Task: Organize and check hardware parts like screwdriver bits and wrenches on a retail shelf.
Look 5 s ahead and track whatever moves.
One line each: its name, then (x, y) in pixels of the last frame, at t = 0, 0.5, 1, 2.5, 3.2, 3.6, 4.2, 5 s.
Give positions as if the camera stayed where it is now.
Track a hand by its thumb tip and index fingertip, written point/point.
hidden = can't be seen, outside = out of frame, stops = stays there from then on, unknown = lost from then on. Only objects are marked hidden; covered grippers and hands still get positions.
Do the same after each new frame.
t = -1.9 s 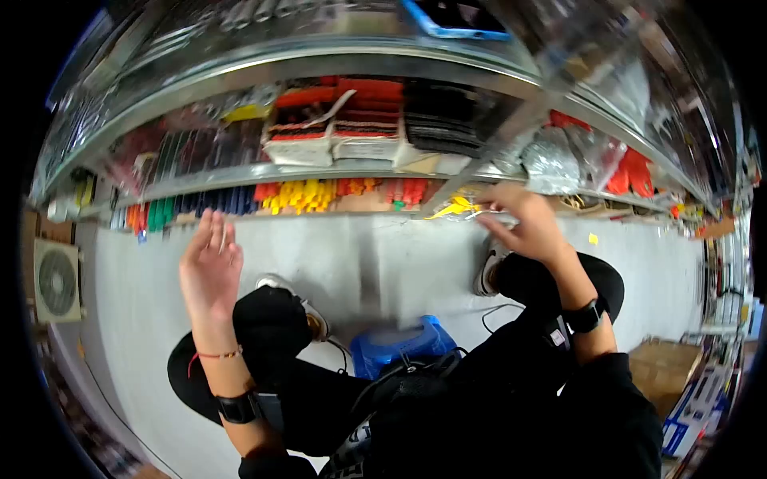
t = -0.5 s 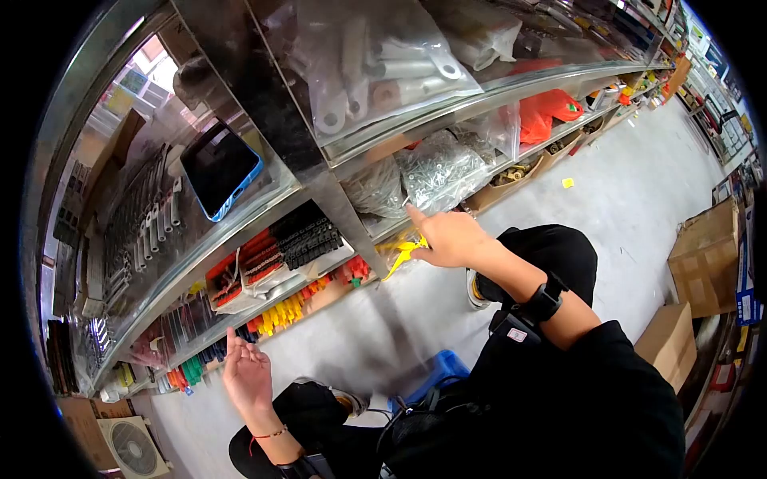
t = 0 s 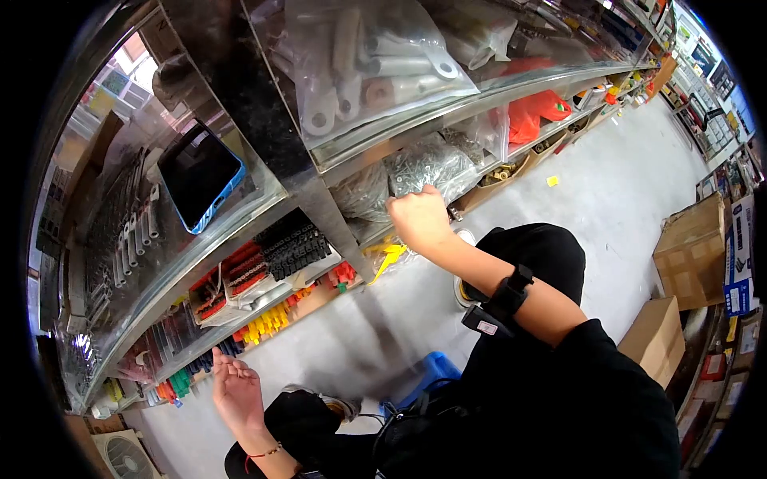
left hand: (220, 365)/(214, 344) (218, 369)/(212, 350) (226, 355)/(221, 336) (200, 373)/(212, 360) (197, 393)/(196, 367) unknown
right hand: (401, 217)/(402, 218) (397, 185)/(401, 187) (445, 147)/(437, 149) (273, 433)/(248, 413) (301, 357)/(293, 346) (317, 355)/(306, 342) (317, 336)/(312, 326) unknown

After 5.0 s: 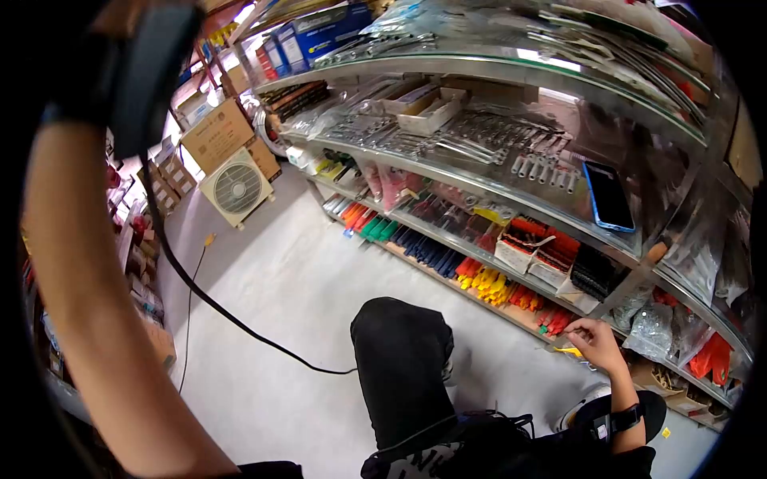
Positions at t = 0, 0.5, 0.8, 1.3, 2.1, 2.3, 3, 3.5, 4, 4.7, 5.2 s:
clear bag of red parts: (389, 187) (389, 187) (390, 186) (392, 184) (377, 176) (377, 176) (381, 175) stops

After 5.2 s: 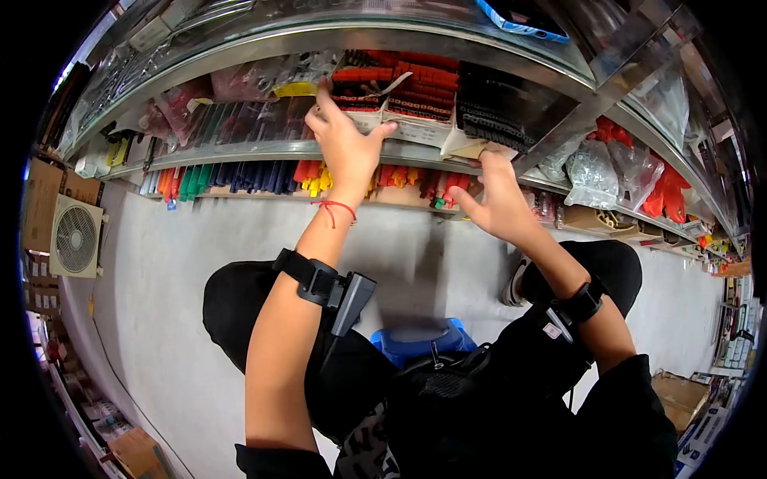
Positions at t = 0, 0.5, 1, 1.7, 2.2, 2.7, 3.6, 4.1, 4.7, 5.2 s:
white box of red bit strips with torn flap: (358, 93) (362, 91) (361, 91) (374, 92) (367, 91) (369, 90) (363, 97) stops
left hand: (391, 126)/(321, 82) (394, 123)/(327, 82) (396, 120)/(328, 72) (398, 125)/(412, 100) (387, 126)/(398, 98) (382, 119)/(398, 104) (367, 144)/(356, 130) (324, 124)/(321, 115) (319, 132)/(319, 113) (328, 130)/(324, 112)
right hand: (454, 192)/(477, 164) (456, 188)/(478, 162) (460, 175)/(481, 157) (472, 175)/(486, 144) (474, 178)/(486, 148) (473, 177)/(486, 147) (469, 180)/(471, 158) (458, 166)/(482, 143) (448, 190)/(465, 129) unknown

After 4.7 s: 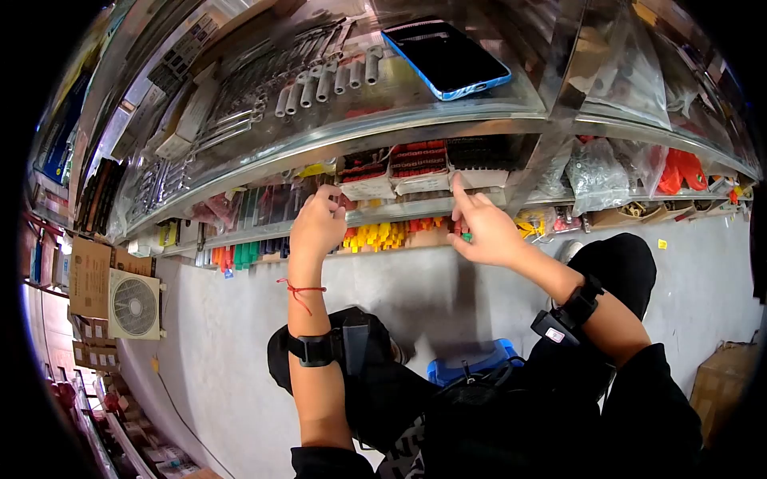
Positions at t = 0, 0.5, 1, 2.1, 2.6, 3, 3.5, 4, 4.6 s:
left hand: (338, 211)/(335, 194) (344, 208)/(338, 192) (343, 217)/(337, 190) (354, 239)/(359, 202) (362, 245)/(360, 194) (350, 225)/(358, 196) (368, 214)/(384, 179) (375, 226)/(389, 183) (386, 227)/(380, 194)

